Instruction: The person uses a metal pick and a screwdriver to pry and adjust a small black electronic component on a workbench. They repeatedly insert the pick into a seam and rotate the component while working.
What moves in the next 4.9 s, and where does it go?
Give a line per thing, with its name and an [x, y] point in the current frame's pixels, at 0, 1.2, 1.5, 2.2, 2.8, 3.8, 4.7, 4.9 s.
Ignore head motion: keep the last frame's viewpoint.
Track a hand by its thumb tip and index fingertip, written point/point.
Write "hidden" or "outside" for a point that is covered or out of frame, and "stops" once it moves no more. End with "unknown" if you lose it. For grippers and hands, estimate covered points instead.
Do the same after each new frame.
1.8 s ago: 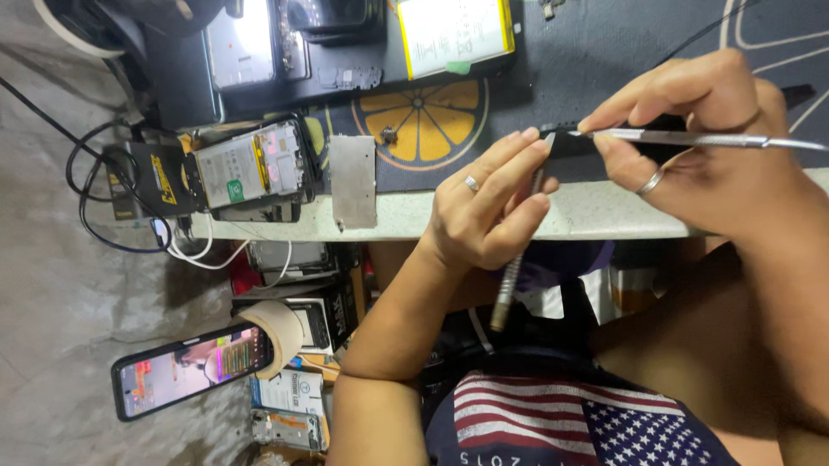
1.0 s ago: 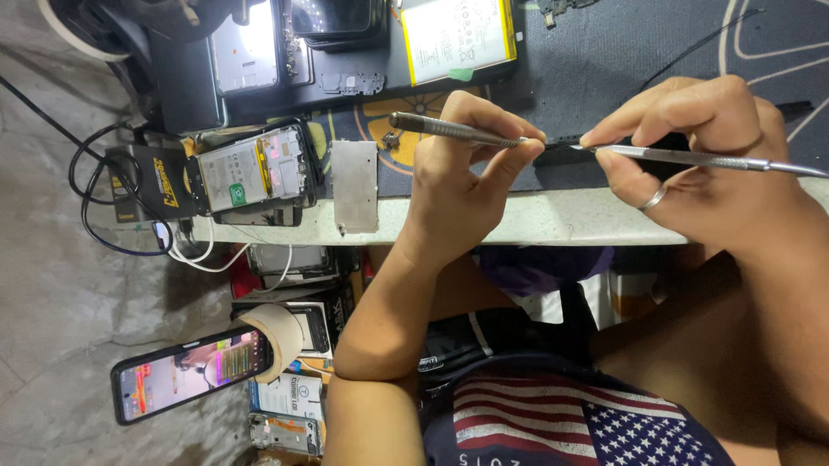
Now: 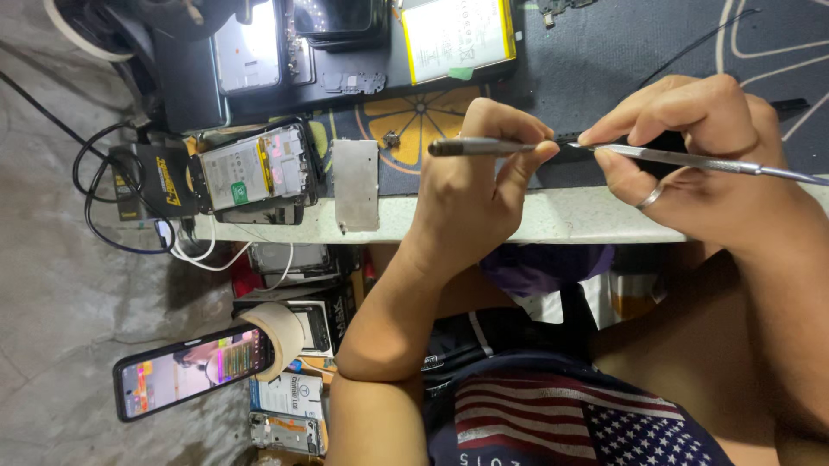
short ribbed metal craft knife: [487, 148] [502, 141] [531, 244] [491, 131] [484, 117] [475, 142] [530, 244] [539, 248]
long silver metal pick: [702, 162] [703, 151] [702, 148] [700, 160] [706, 159] [699, 159] [694, 146] [693, 148]
left hand: [553, 142]/[530, 132] [556, 138]/[534, 131] [567, 172]/[549, 182] [556, 132]/[532, 121] [555, 130]/[523, 119] [548, 147]/[521, 135] [557, 185]/[540, 207] [565, 178]/[549, 197]
right hand: [597, 157]/[646, 125] [606, 143]/[654, 104] [598, 146]/[658, 104] [602, 153]/[652, 115] [609, 154]/[664, 115] [594, 157]/[649, 120] [594, 144]/[650, 106] [592, 143]/[648, 105]

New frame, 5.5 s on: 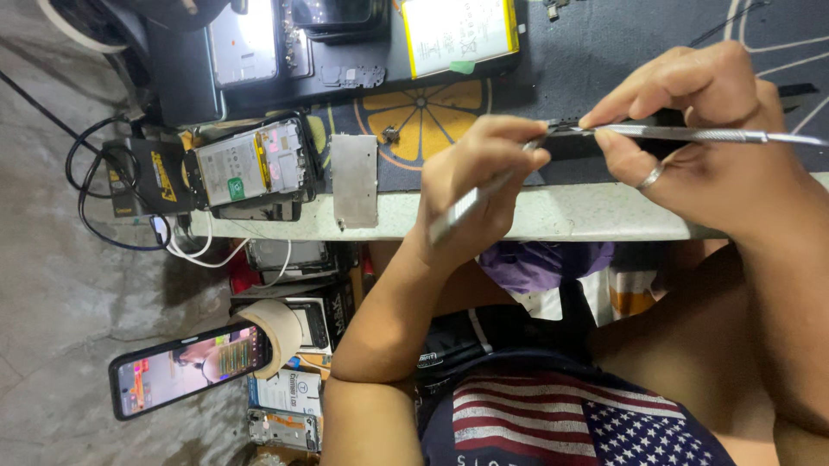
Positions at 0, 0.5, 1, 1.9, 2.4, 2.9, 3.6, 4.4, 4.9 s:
short ribbed metal craft knife: [479, 197] [515, 223] [492, 179] [502, 221] [538, 227] [469, 177] [462, 185] [464, 119] [455, 114]
long silver metal pick: [700, 135] [698, 112] [703, 141] [705, 136] [702, 139] [698, 147] [701, 153] [712, 179] [706, 163]
thin black phone screen frame: [663, 119] [657, 123] [667, 121] [665, 117] [666, 119] [662, 125] [661, 132] [673, 156] [668, 148]
left hand: [545, 160]/[524, 152] [559, 169]/[538, 174] [553, 139]/[534, 137] [539, 166]/[516, 176] [564, 160]/[546, 175] [538, 144]/[511, 140] [531, 166]/[504, 154] [546, 145]/[521, 134] [537, 142]/[510, 132]
right hand: [599, 133]/[658, 91] [596, 119]/[654, 76] [603, 124]/[670, 90] [597, 128]/[657, 90] [597, 124]/[663, 87] [600, 131]/[661, 98] [610, 138]/[663, 101] [619, 164]/[667, 123] [621, 157]/[662, 114]

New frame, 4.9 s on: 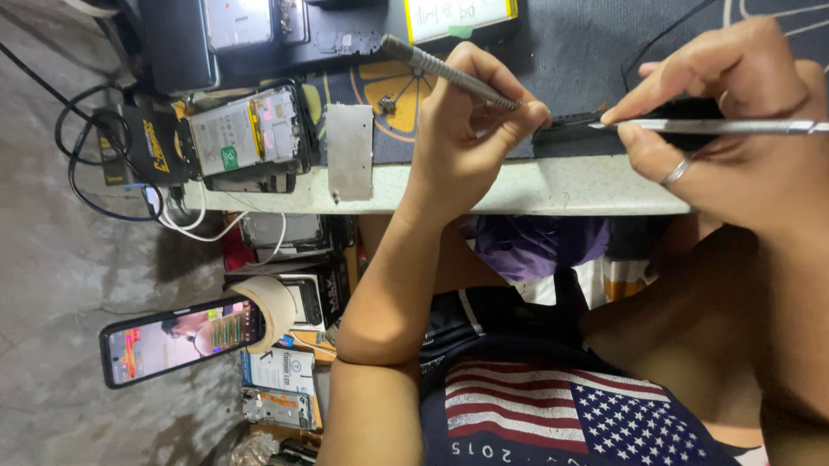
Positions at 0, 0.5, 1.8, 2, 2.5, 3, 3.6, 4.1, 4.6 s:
short ribbed metal craft knife: [456, 78] [446, 89] [527, 214] [530, 215] [501, 179] [484, 111] [542, 218] [492, 123] [510, 214]
long silver metal pick: [719, 127] [723, 91] [682, 59] [681, 59] [700, 62] [727, 63] [728, 72] [734, 81] [737, 74]
thin black phone screen frame: [679, 113] [685, 119] [610, 117] [610, 118] [604, 120] [684, 98] [683, 106] stops
left hand: [541, 109]/[513, 97] [530, 113]/[502, 99] [571, 156]/[548, 166] [573, 156]/[549, 166] [563, 140]/[544, 141] [568, 119]/[537, 111] [577, 155]/[568, 150] [575, 125]/[544, 119] [566, 160]/[551, 160]
right hand: [628, 124]/[675, 73] [632, 116]/[663, 60] [621, 94]/[619, 94] [621, 95]/[620, 95] [622, 97]/[642, 55] [626, 105]/[653, 53] [623, 111]/[648, 50] [627, 118]/[655, 64] [624, 113]/[655, 58]

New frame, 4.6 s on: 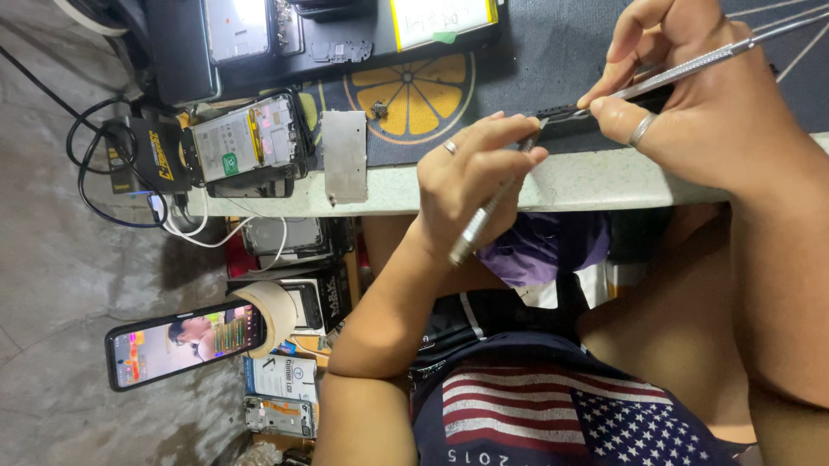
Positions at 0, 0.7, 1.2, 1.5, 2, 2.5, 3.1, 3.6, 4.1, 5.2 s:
short ribbed metal craft knife: [492, 202] [478, 139] [460, 123] [457, 131] [449, 123] [455, 131] [448, 161] [437, 121] [437, 103] [506, 205]
long silver metal pick: [700, 62] [699, 71] [700, 76] [700, 71] [704, 84] [703, 96] [698, 75] [697, 79] [698, 87] [688, 58]
thin black phone screen frame: [655, 96] [654, 100] [655, 107] [660, 101] [661, 111] [657, 120] [652, 108] [660, 106] [657, 110] [644, 92]
left hand: [543, 149]/[528, 148] [546, 121]/[518, 119] [539, 122]/[508, 117] [534, 124]/[506, 119] [530, 123]/[500, 118] [531, 127]/[503, 121] [521, 139]/[494, 137] [518, 122]/[491, 116] [515, 113]/[489, 105] [545, 152]/[522, 158]
right hand: [599, 104]/[623, 51] [599, 106]/[625, 54] [599, 112]/[621, 58] [606, 107]/[632, 50] [603, 114]/[640, 59] [594, 121]/[629, 95] [593, 111]/[624, 70] [600, 107]/[649, 59] [594, 112]/[635, 67] [586, 92]/[610, 55]

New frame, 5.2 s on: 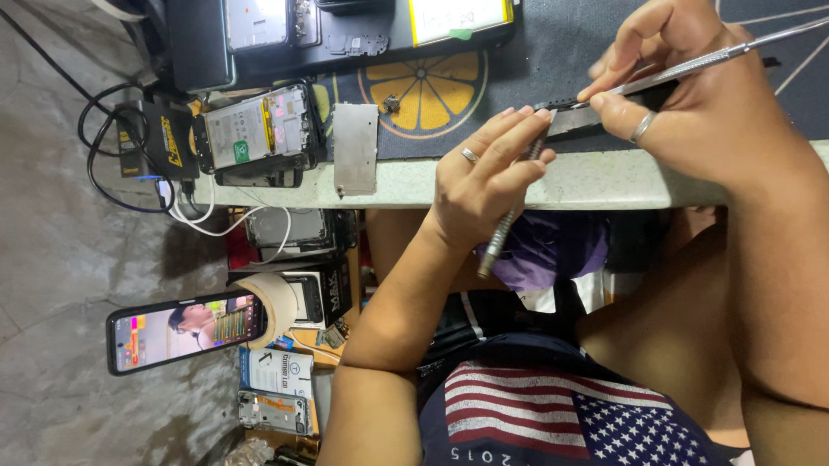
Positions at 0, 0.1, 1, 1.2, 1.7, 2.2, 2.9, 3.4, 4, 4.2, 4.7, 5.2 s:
short ribbed metal craft knife: [514, 201] [523, 205] [517, 199] [520, 194] [483, 109] [483, 125] [506, 110] [511, 190] [515, 160] [487, 155] [506, 200] [527, 202]
long silver metal pick: [697, 63] [694, 63] [687, 59] [686, 58] [689, 47] [692, 47] [697, 68] [687, 49] [698, 65] [694, 53] [697, 56] [697, 64]
left hand: [554, 151]/[532, 155] [559, 153]/[538, 160] [559, 138]/[541, 141] [553, 133]/[542, 134] [550, 92]/[524, 96] [545, 101]/[517, 101] [559, 101]/[536, 100] [553, 141]/[533, 146] [549, 123]/[542, 126] [546, 121]/[526, 119] [545, 139]/[526, 147] [559, 138]/[541, 139]

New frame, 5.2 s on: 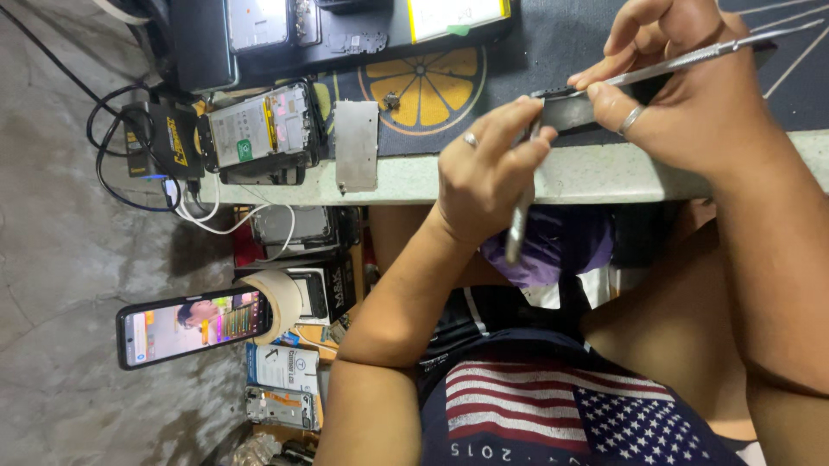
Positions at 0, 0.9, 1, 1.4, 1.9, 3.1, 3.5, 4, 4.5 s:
short ribbed metal craft knife: [523, 197] [495, 189] [497, 191] [506, 189] [480, 110] [501, 131] [480, 109] [454, 37] [457, 13]
long silver metal pick: [689, 58] [699, 61] [701, 62] [699, 58] [692, 59] [712, 43] [708, 8] [723, 16] [718, 2]
thin black phone screen frame: [645, 88] [651, 94] [653, 93] [650, 91] [644, 90] [661, 68] [661, 45] [669, 47] [672, 38]
left hand: [554, 133]/[536, 134] [546, 137]/[525, 138] [547, 136]/[524, 141] [552, 127]/[537, 132] [548, 98]/[517, 99] [552, 93]/[533, 89] [535, 77]/[510, 72] [529, 46]/[501, 32] [526, 36]/[498, 19]
right hand: [601, 86]/[624, 47] [597, 85]/[627, 52] [601, 84]/[631, 42] [603, 85]/[627, 44] [607, 86]/[626, 50] [632, 59]/[641, 59] [616, 38]/[636, 37] [629, 33]/[648, 33] [626, 35]/[649, 24]

